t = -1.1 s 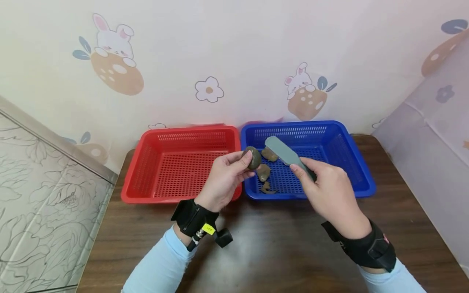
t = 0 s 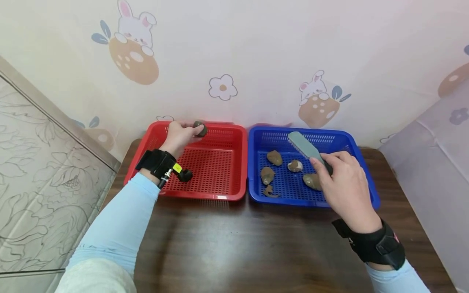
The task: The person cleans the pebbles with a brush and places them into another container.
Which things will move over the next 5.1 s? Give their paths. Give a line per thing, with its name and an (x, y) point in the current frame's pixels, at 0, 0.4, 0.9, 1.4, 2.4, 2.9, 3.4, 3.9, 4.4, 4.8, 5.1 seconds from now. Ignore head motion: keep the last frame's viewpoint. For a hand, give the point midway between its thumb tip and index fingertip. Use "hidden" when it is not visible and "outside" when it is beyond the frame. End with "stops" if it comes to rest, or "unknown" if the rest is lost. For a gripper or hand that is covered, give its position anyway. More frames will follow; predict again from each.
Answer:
gray-green scrub brush: (309, 151) (307, 153) (305, 154) (304, 154) (319, 150) (316, 155) (318, 159) (316, 160) stops
small dark pebble: (200, 129) (195, 141) (195, 149) (195, 154) stops
glossy olive-brown oval pebble: (267, 175) (267, 175) (267, 175) (267, 175) (267, 175) hidden hidden hidden hidden (276, 177) (277, 162)
left hand: (208, 125) (204, 139) (203, 146) (203, 151) (282, 134) (298, 161) (289, 172) (284, 174) (283, 179) (282, 173) (282, 163)
right hand: (324, 158) (321, 160) (319, 161) (318, 162) (326, 163) (326, 170) (327, 172) (327, 173) (325, 174) stops

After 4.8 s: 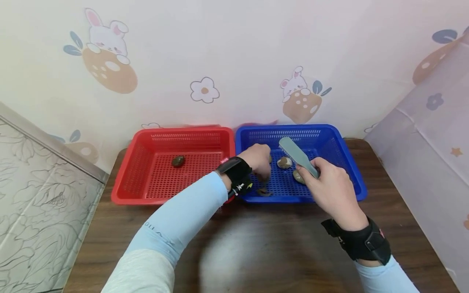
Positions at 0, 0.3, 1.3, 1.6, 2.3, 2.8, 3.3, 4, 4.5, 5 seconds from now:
gray-green scrub brush: (299, 157) (299, 159) (285, 170) (276, 174) (277, 173) (280, 173) (286, 169) (279, 176) (279, 175) (282, 169)
glossy olive-brown oval pebble: (264, 176) (263, 161) (254, 158) (250, 158) (253, 161) stops
left hand: (270, 171) (268, 161) (257, 149) (257, 150) (257, 151) (259, 153) stops
right hand: (310, 170) (308, 172) (294, 182) (290, 185) (291, 181) (293, 180) (295, 180) (293, 183) (292, 183) (293, 180)

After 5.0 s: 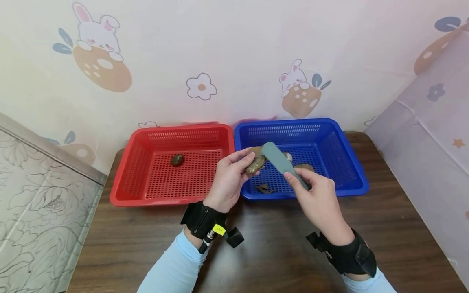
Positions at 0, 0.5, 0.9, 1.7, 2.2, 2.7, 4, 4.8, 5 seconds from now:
gray-green scrub brush: (284, 164) (279, 170) (288, 165) (288, 167) (283, 170) (280, 174) (281, 171) (280, 169) (283, 165)

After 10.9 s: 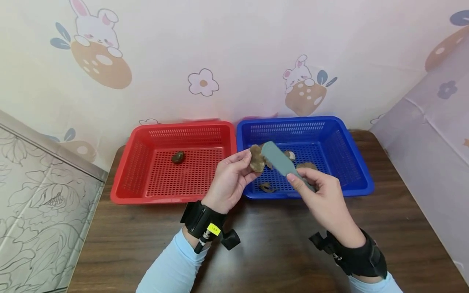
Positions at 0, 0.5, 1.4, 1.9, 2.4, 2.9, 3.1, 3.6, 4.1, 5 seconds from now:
gray-green scrub brush: (286, 165) (280, 166) (282, 162) (288, 159) (283, 162) (279, 171) (289, 159) (289, 158) (293, 156) (293, 151)
glossy olive-brown oval pebble: (256, 160) (253, 163) (251, 161) (258, 161) (258, 161) (259, 152) (259, 155) (255, 155) (237, 144) (192, 141)
left hand: (260, 152) (260, 151) (258, 150) (263, 154) (263, 155) (260, 151) (259, 151) (259, 151) (239, 138) (199, 138)
right hand: (296, 176) (294, 175) (293, 174) (297, 171) (296, 173) (295, 178) (297, 174) (297, 172) (303, 166) (303, 161)

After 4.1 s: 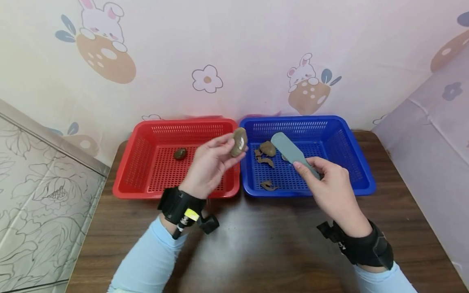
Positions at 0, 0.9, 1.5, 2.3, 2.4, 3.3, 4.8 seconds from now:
gray-green scrub brush: (295, 155) (295, 150) (302, 139) (309, 134) (309, 134) (312, 133) (310, 139)
glossy olive-brown oval pebble: (239, 142) (194, 138) (200, 150) hidden hidden (196, 153) (196, 153)
left hand: (241, 136) (202, 135) (206, 147) (229, 129) (243, 123) (288, 141) (290, 152)
right hand: (305, 165) (305, 160) (311, 149) (320, 144) (321, 143) (323, 142) (320, 149)

